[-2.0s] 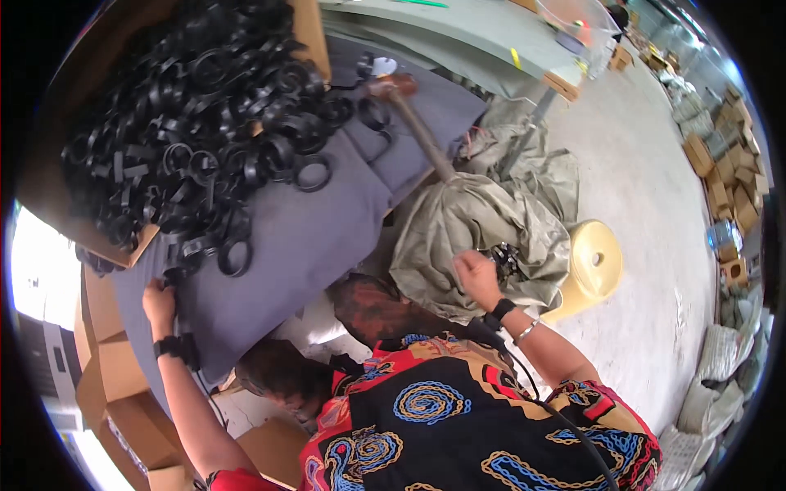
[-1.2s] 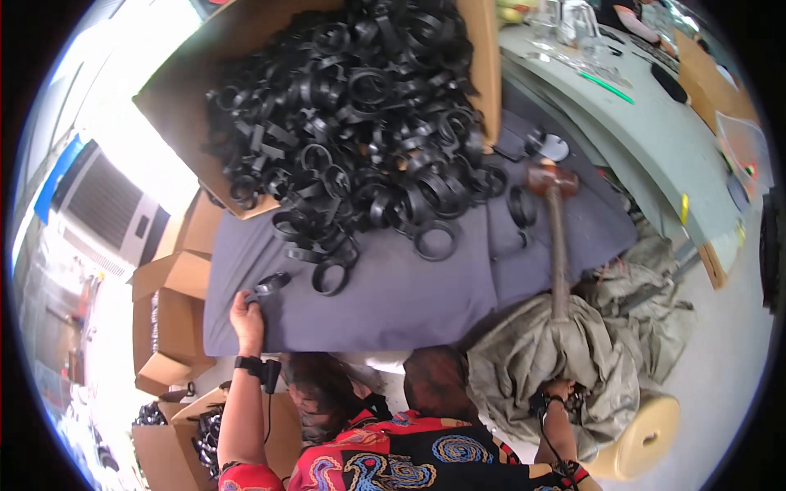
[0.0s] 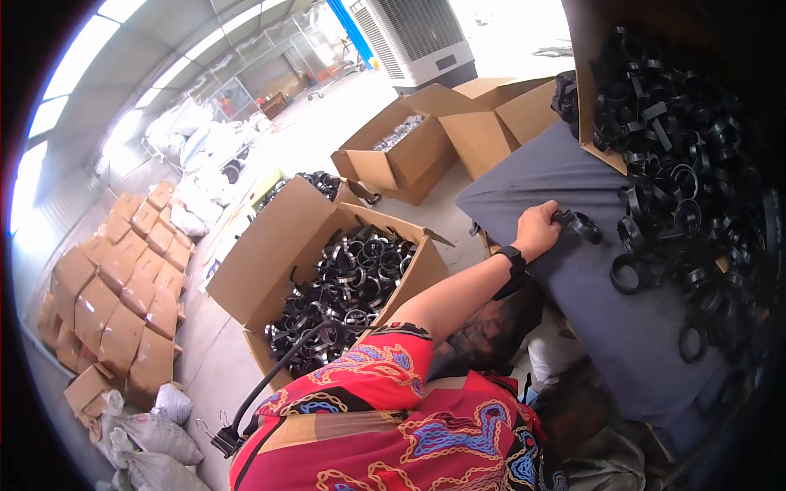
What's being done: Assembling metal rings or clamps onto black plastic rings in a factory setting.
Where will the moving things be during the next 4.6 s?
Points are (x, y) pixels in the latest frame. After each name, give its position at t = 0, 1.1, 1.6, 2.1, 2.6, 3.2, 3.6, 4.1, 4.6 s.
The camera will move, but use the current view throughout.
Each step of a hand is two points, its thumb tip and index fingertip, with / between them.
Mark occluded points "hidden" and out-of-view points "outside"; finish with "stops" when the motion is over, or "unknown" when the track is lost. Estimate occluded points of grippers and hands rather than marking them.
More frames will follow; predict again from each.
black plastic ring with handle: (582, 226) (584, 231) (595, 239) (589, 231) (570, 241) (561, 273) stops
bunch of shiny metal rings: hidden outside (713, 385) (710, 383) (704, 381) (715, 386) stops
shiny metal ring: hidden hidden hidden hidden hidden (645, 344) (646, 340) (620, 305) (602, 299)
left hand: (557, 221)/(559, 214) (557, 226)/(561, 217) (576, 241)/(561, 231) (568, 231)/(551, 232) (547, 247)/(538, 254) (535, 286)/(531, 291) stops
right hand: (540, 449)/(553, 440) outside (708, 408)/(726, 384) (698, 411)/(738, 370) (715, 383)/(721, 378) (660, 341)/(669, 343) (634, 363)/(661, 314) (631, 328)/(629, 283) (604, 334)/(610, 266)

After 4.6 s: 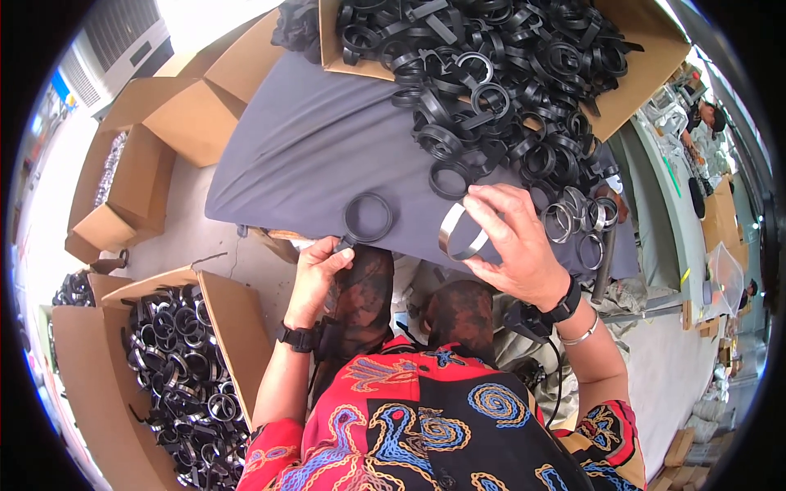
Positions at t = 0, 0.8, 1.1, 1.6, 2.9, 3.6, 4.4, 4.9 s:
black plastic ring with handle: (367, 217) (367, 217) (366, 223) (363, 223) (326, 124) (322, 119) stops
black plastic ring with handle: hidden hidden hidden hidden (435, 175) (397, 204) (364, 188) (346, 209)
shiny metal ring: (464, 230) (393, 216) (370, 220) (369, 222) (326, 121) stops
shiny metal ring: hidden hidden hidden hidden hidden (545, 213) (413, 233) (420, 200)
left hand: (351, 251)/(350, 257) (346, 247)/(348, 254) (350, 247)/(352, 255) (353, 248)/(354, 256) (358, 167)/(340, 142) (372, 239)/(371, 250) (375, 228)/(368, 230) (317, 229)/(312, 238)
right hand: (479, 254)/(468, 198) (416, 228)/(384, 189) (398, 224)/(348, 203) (391, 228)/(343, 212) (454, 157)/(447, 152) (535, 230)/(544, 233) (495, 218)/(501, 214) (439, 225)/(435, 210)

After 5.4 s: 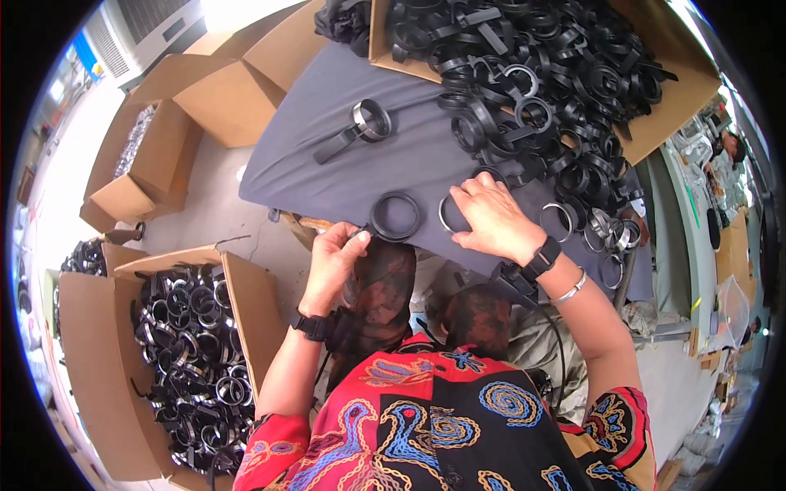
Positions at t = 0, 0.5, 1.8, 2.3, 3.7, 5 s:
black plastic ring with handle: (394, 216) (394, 222) (372, 139) (388, 126) stops
black plastic ring with handle: (489, 179) (489, 179) hidden (458, 209) (417, 222) (391, 223)
shiny metal ring: (458, 212) (397, 220) (375, 138) (392, 125) stops
shiny metal ring: (556, 222) (556, 222) (556, 222) (556, 222) (484, 226) hidden
left hand: (364, 232)/(362, 242) (375, 237)/(376, 247) (333, 132)/(330, 130) (444, 235)/(441, 212) (389, 245)/(389, 256) (387, 243)/(388, 252)
right hand: (462, 235)/(458, 191) (415, 233)/(384, 197) (426, 169)/(431, 149) (485, 233)/(479, 234) (488, 257)/(480, 200) (382, 222)/(384, 193)

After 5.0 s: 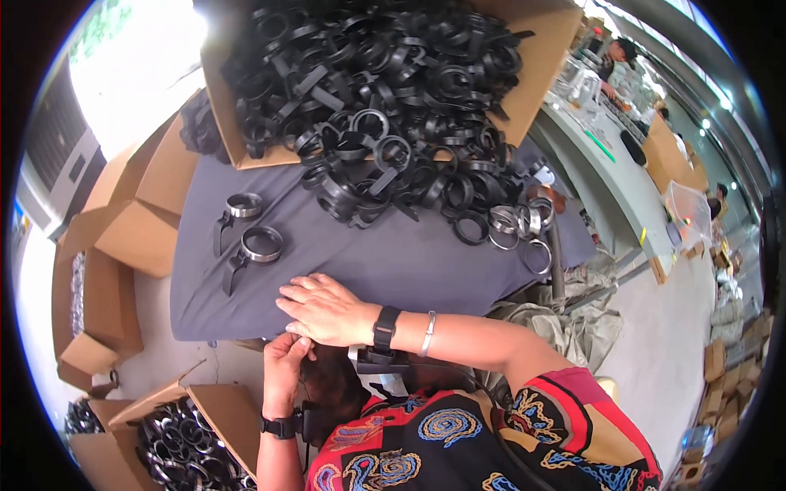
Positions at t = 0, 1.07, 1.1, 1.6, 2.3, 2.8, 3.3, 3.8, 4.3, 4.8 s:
black plastic ring with handle: (303, 322) (291, 237) stops
black plastic ring with handle: hidden hidden hidden hidden hidden hidden hidden (342, 196) (370, 244) (326, 307)
shiny metal ring: hidden (478, 235) (471, 245) (378, 300) (327, 312) (367, 320) (401, 271) (398, 274) (404, 285) (399, 271)
shiny metal ring: hidden hidden hidden (507, 243) (451, 243) (452, 252) stops
left hand: (308, 341)/(313, 346) (303, 290)/(294, 276) (324, 295)/(316, 280) (361, 307)/(368, 310) (297, 315)/(314, 328) (339, 329)/(353, 336) (330, 292)/(334, 286) (336, 196)/(335, 176) (331, 267)/(311, 240) (313, 338)/(322, 352)
right hand: (294, 325)/(286, 297) (506, 223)/(497, 228) (499, 232)/(488, 238) (398, 301)/(394, 278) (450, 261)/(454, 256) (379, 315)/(373, 312) (395, 298)/(404, 288) (396, 291)/(390, 262) (384, 254)/(387, 253) (403, 290)/(398, 240)

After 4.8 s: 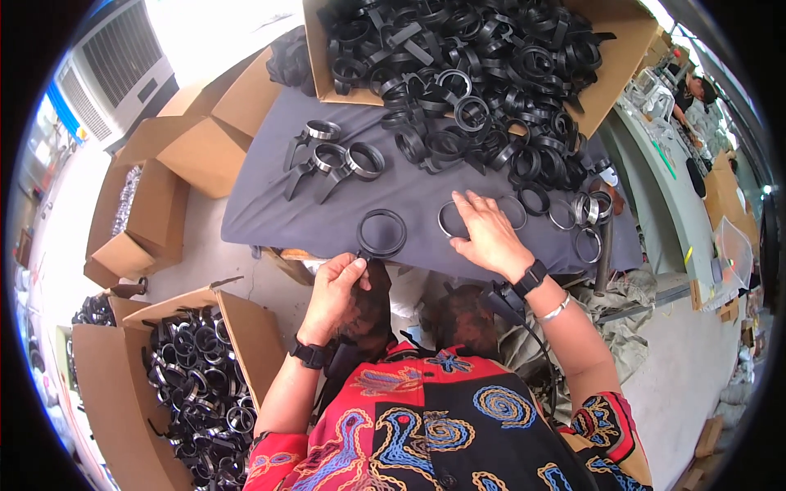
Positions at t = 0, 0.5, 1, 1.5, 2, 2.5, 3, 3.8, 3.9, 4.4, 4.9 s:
black plastic ring with handle: (328, 157) (328, 157) (328, 157) (328, 157) (328, 157) (328, 136) stops
black plastic ring with handle: (381, 232) (380, 240) (377, 240) (375, 243) (365, 210) (347, 171) stops
black plastic ring with handle: hidden hidden hidden hidden hidden hidden (405, 159) (384, 239) stops
shiny metal ring: (330, 156) (330, 156) (330, 156) (330, 156) (330, 156) (331, 133) stops
shiny metal ring: (457, 220) (425, 231) (380, 239) (378, 242) (369, 209) (351, 170) stops
shiny metal ring: (511, 212) (511, 212) (511, 212) (511, 212) (511, 212) (511, 212) (505, 215) (497, 219) (494, 219) (387, 242) (383, 242)
left hand: (360, 260)/(364, 277) (359, 264)/(362, 278) (364, 264)/(367, 278) (365, 267)/(369, 280) (318, 225)/(308, 212) (302, 164)/(297, 147) (374, 215)/(367, 194) (362, 262)/(365, 278) (359, 262)/(362, 277) (369, 263)/(372, 277) (369, 262)/(372, 278)
right hand: (457, 239)/(462, 190) (443, 233)/(419, 205) (399, 256)/(366, 220) (391, 262)/(365, 222) (375, 232)/(367, 188) (355, 178)/(371, 138) (420, 159)/(418, 160) (495, 234)/(505, 193) (495, 239)/(497, 196) (414, 249)/(372, 228) (408, 249)/(367, 232)

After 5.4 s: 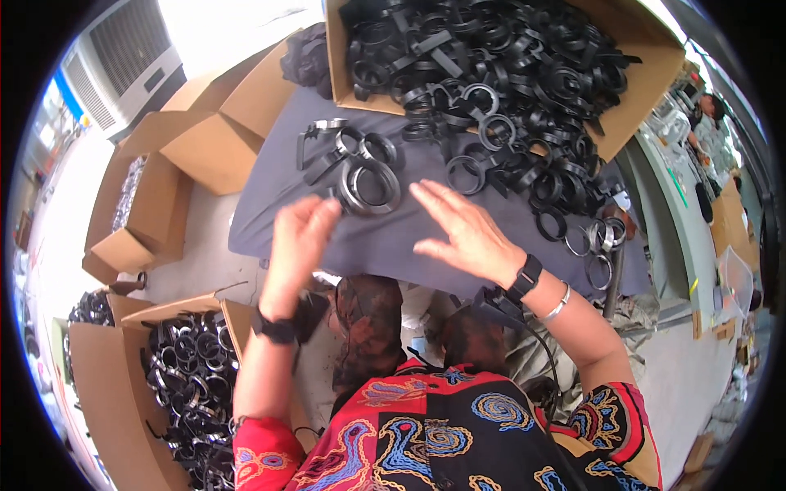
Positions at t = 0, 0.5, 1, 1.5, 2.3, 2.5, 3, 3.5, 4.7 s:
black plastic ring with handle: (368, 183) (367, 141) stops
black plastic ring with handle: (465, 174) (462, 169) (450, 251) (398, 256) stops
shiny metal ring: (371, 183) (369, 140) stops
shiny metal ring: (578, 239) (578, 239) (578, 239) (545, 260) (498, 259) (474, 260) (437, 266) (414, 263) (412, 287)
left hand: (335, 203)/(331, 230) (336, 150)/(323, 135) (416, 275)/(411, 288) (372, 275)/(374, 290) (375, 277)/(376, 292) (378, 278)/(380, 292) stops
right hand: (424, 247)/(418, 187) (467, 191)/(469, 186) (507, 254)/(502, 242) (547, 283)/(552, 280) (511, 270)/(491, 241) (491, 269)/(465, 240) (452, 284)/(429, 235) (435, 271)/(413, 238) (426, 302)/(415, 249)

